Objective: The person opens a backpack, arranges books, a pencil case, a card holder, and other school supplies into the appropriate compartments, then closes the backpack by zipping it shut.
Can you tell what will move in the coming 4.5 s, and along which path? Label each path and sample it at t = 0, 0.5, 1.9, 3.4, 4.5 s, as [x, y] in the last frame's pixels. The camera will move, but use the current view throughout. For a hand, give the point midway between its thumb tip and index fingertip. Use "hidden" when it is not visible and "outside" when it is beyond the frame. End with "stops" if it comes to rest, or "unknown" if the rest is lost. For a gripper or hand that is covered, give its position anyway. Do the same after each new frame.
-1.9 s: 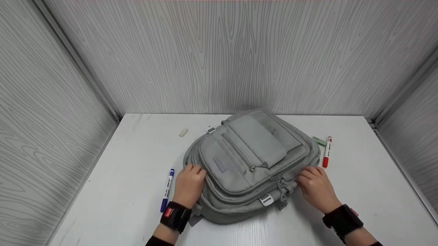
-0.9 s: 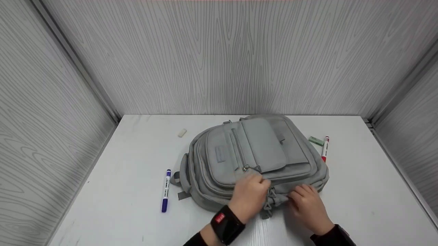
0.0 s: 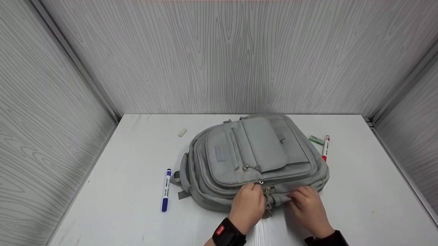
left hand: [257, 187] [248, 187] [202, 183] [229, 196] unknown
right hand: [287, 195] [287, 195] [288, 194] [237, 187] unknown

